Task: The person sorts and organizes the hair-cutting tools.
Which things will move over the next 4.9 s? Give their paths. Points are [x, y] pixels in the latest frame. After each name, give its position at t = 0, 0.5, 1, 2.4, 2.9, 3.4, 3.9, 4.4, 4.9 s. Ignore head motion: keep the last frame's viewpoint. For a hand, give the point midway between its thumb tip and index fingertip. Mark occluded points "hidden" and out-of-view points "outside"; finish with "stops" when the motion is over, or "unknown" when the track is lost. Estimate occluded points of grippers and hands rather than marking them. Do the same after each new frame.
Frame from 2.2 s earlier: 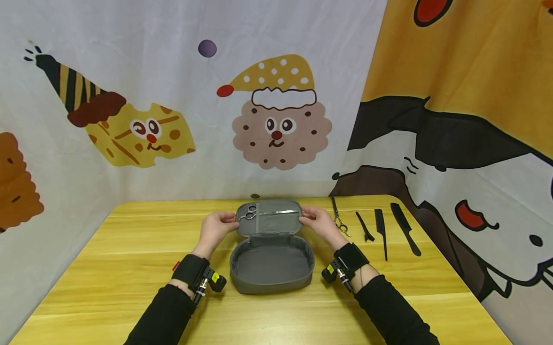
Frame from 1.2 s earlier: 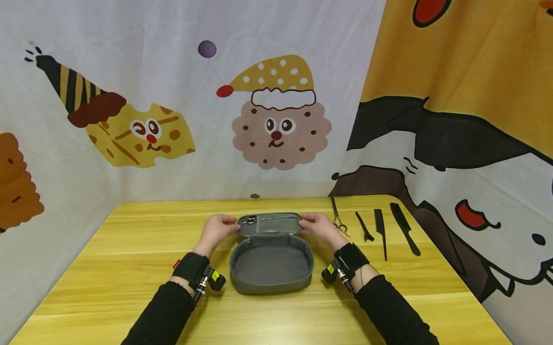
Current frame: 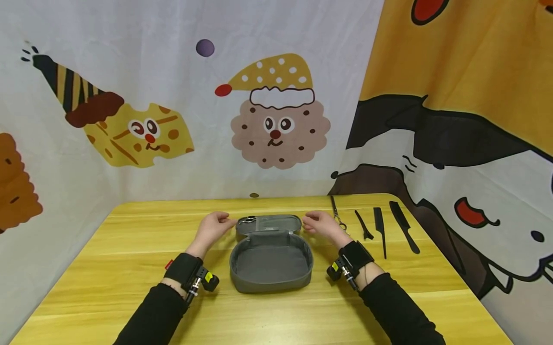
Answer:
silver thinning scissors: [336, 216] [336, 216] [336, 216] [336, 216] [336, 216] [330, 211] [329, 206] stops
left hand: [232, 219] [234, 216] [234, 217] [256, 235] [267, 243] [273, 248] [278, 248] [285, 245] [291, 243]
right hand: [306, 217] [317, 213] [325, 205] [339, 211] [337, 214] stops

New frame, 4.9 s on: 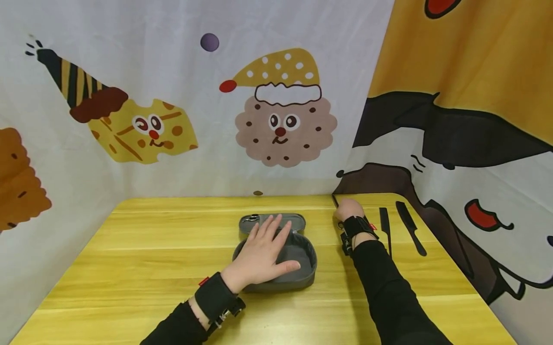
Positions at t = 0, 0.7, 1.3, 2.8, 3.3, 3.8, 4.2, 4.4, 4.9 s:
silver thinning scissors: [336, 205] [331, 210] [323, 207] [294, 194] [291, 195] [290, 197] [290, 199] [290, 199] [280, 197]
left hand: [295, 243] [303, 237] [294, 223] [288, 213] [284, 214] [280, 213] [278, 214] [276, 213] [268, 210]
right hand: [342, 216] [336, 211] [324, 199] [298, 193] [293, 197] [293, 199] [293, 200] [292, 199] [297, 194]

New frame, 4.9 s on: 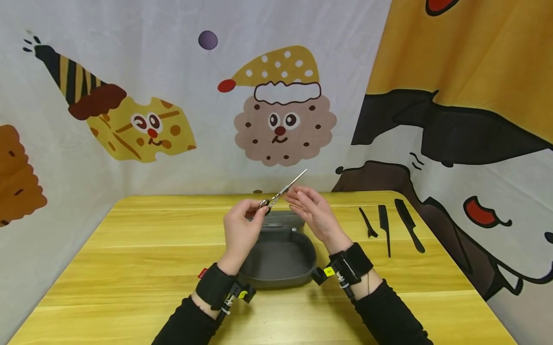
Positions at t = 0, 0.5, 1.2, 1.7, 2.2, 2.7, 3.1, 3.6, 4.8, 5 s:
gray zippered tool case: [275, 249] [275, 249] [275, 249] [275, 249] [275, 249] [275, 249] [273, 247] [273, 246] [274, 238] [274, 237]
silver thinning scissors: [280, 194] [271, 192] [255, 198] [249, 201] [245, 209] [242, 215] [238, 217] [235, 222] [229, 223] [229, 223]
left hand: [268, 208] [256, 205] [242, 209] [235, 210] [232, 215] [228, 220] [222, 222] [220, 225] [206, 225] [206, 225]
right hand: [297, 191] [305, 194] [312, 202] [312, 205] [309, 211] [305, 216] [303, 217] [302, 218] [302, 207] [303, 205]

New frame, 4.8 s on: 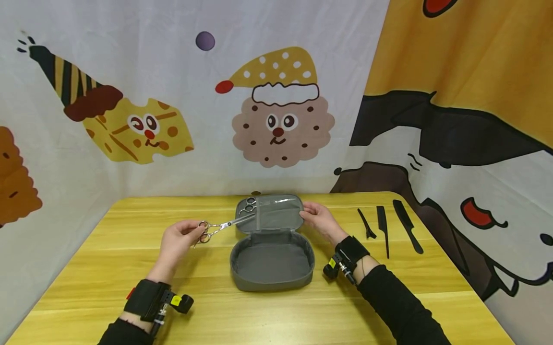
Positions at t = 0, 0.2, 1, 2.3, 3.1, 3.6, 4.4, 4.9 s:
silver thinning scissors: [227, 224] [227, 225] [227, 226] [229, 227] [240, 226] [246, 224] [253, 221] [254, 222]
left hand: [204, 226] [204, 226] [204, 225] [210, 229] [221, 224] [227, 223] [232, 221] [232, 223]

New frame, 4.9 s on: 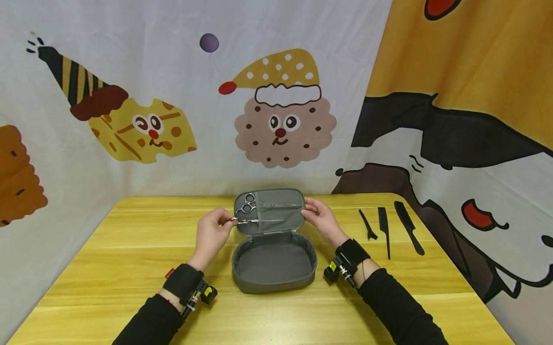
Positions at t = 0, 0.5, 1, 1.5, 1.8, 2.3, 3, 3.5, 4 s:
left hand: [234, 222] [236, 222] [237, 222] [246, 224] [248, 223] [250, 221] stops

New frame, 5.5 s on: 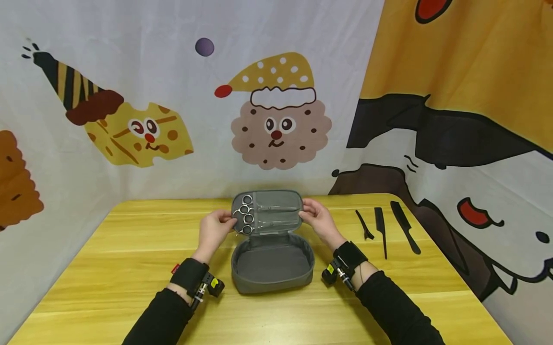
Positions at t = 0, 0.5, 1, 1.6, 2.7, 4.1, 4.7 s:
right hand: [300, 208] [301, 207] [301, 207] [301, 210] [303, 217] [304, 219] [310, 218]

